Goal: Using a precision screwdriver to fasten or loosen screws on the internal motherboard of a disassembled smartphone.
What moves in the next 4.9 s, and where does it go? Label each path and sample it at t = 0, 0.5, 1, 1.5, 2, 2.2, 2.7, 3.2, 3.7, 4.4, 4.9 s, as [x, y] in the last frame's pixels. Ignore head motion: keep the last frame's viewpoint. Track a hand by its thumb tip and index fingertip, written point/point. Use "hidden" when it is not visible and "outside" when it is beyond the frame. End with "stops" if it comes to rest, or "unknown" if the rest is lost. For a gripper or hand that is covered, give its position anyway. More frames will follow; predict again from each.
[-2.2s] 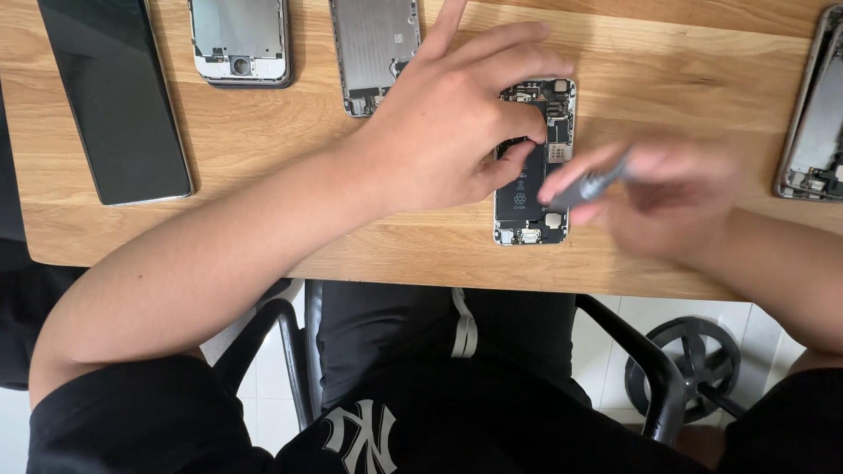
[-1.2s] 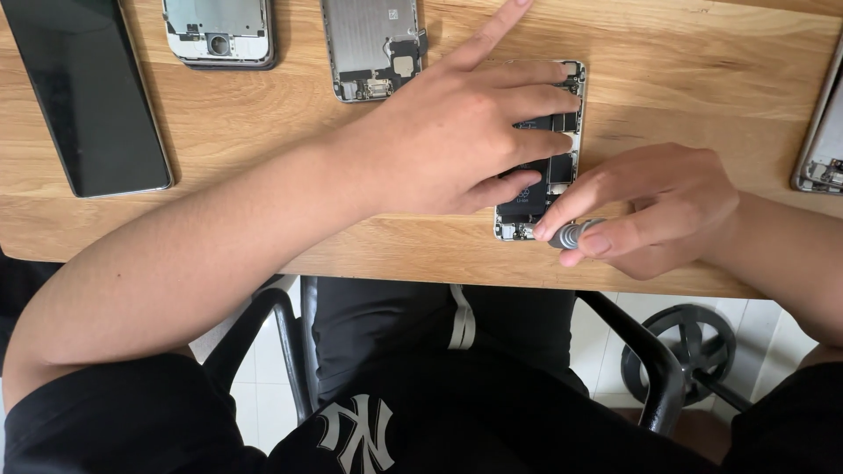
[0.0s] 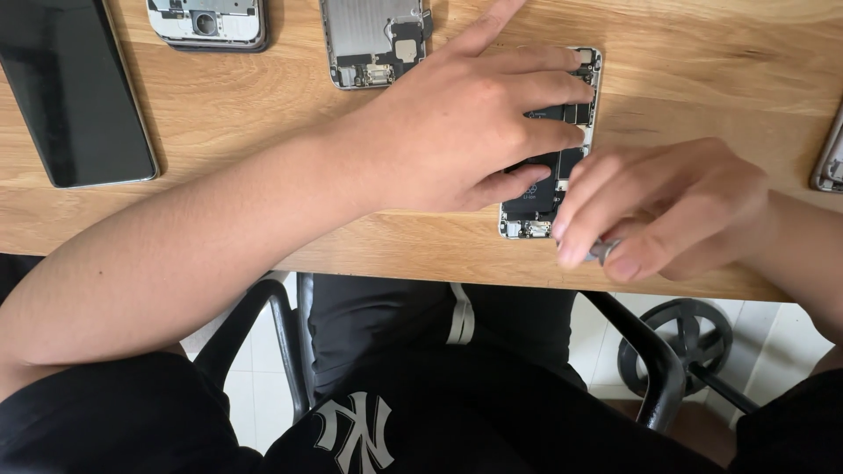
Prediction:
gray precision screwdriver: [599, 249] [586, 238] [610, 250] [572, 227] [604, 189] [673, 97] [713, 25] [564, 223] [557, 236] [581, 255] [561, 247]
left hand: [540, 178]/[566, 151] [540, 177]/[569, 150] [543, 173]/[570, 149] [545, 179]/[569, 150] [541, 179]/[577, 152] [563, 185]/[598, 151] [568, 141]/[554, 135] [557, 135]/[576, 98] [552, 133]/[565, 100] stops
right hand: [605, 264]/[614, 275] [588, 295]/[606, 261] [641, 264]/[629, 275] [586, 231]/[581, 233] [597, 229]/[639, 167] [624, 119]/[766, 46] [670, 62]/outside [565, 219]/[577, 232] [558, 255]/[534, 219] [584, 281]/[591, 282] [564, 301]/[579, 279]

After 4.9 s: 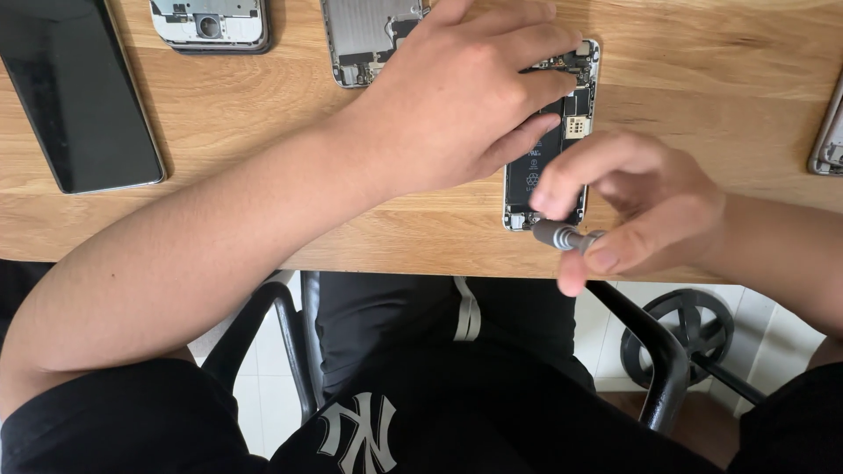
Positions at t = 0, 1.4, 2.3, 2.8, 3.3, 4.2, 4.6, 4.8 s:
gray precision screwdriver: [562, 237] [617, 25] outside outside [693, 2] [597, 172] [558, 202] [556, 203]
left hand: [552, 121]/[559, 92] [476, 9]/[532, 20] [570, 117]/[586, 98] [574, 111]/[581, 97] [575, 114]/[584, 104] [507, 77]/[549, 90] [505, 75]/[493, 116] [494, 75]/[485, 114]
right hand: [567, 291]/[581, 268] [566, 76]/outside [646, 44]/outside [645, 47]/outside [628, 39]/outside [608, 200]/[618, 156] [559, 206]/[579, 199] [547, 205]/[573, 200]

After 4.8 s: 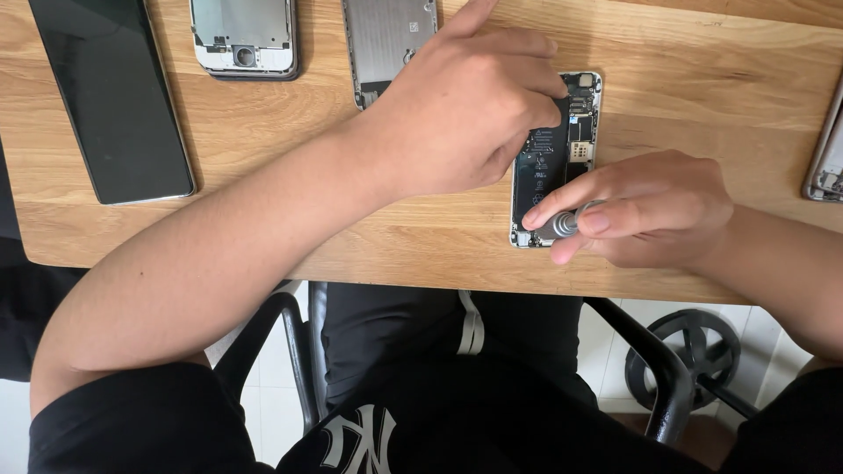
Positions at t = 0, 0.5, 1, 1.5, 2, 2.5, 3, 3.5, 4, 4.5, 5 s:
gray precision screwdriver: [565, 224] [569, 243] [569, 235] [574, 235] [565, 237] [600, 95] [604, 81] [685, 79] [685, 82] [675, 87] [647, 130]
left hand: [507, 103]/[498, 139] [508, 105]/[509, 138] [506, 101]/[510, 135] [509, 107]/[506, 136] [504, 102]/[521, 134] [502, 61]/[537, 84] [506, 69]/[532, 86] [574, 152]/[581, 125] [576, 141]/[584, 129] [575, 145]/[588, 131] [552, 120]/[604, 72]
right hand: [556, 225]/[582, 221] [582, 297]/[589, 231] [571, 289]/[584, 245] [585, 254]/[597, 245] [553, 269]/[568, 257] [563, 126]/[659, 58] [564, 123]/[668, 44] [617, 104]/[800, 41] [615, 106]/[794, 45] [603, 120]/[778, 52] [718, 98]/[613, 130]

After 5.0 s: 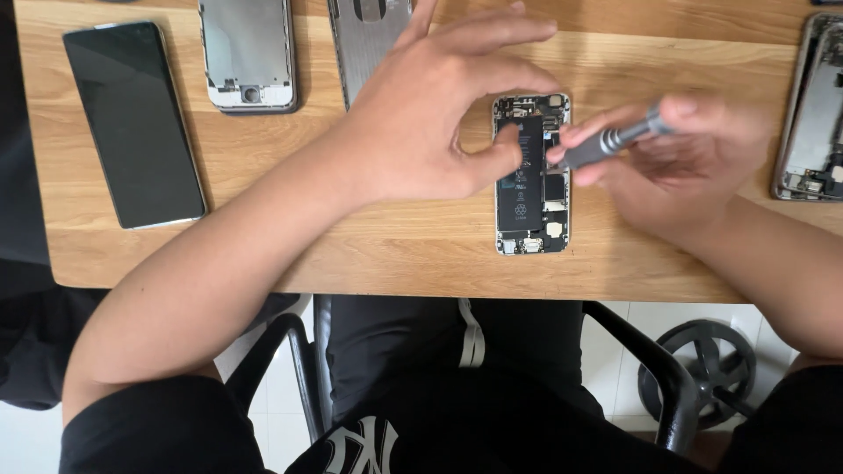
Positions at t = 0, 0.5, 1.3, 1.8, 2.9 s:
gray precision screwdriver: [607, 142] [552, 238] [551, 247] [557, 250] [571, 91]
left hand: [516, 137]/[559, 94] [524, 182]/[516, 178] [527, 180]/[516, 170] [523, 171]/[510, 171] [487, 62]/[508, 68]
right hand: [664, 112]/[578, 143] [558, 251]/[534, 225] [570, 270]/[536, 228] [575, 279]/[544, 245] [537, 130]/[619, 46]

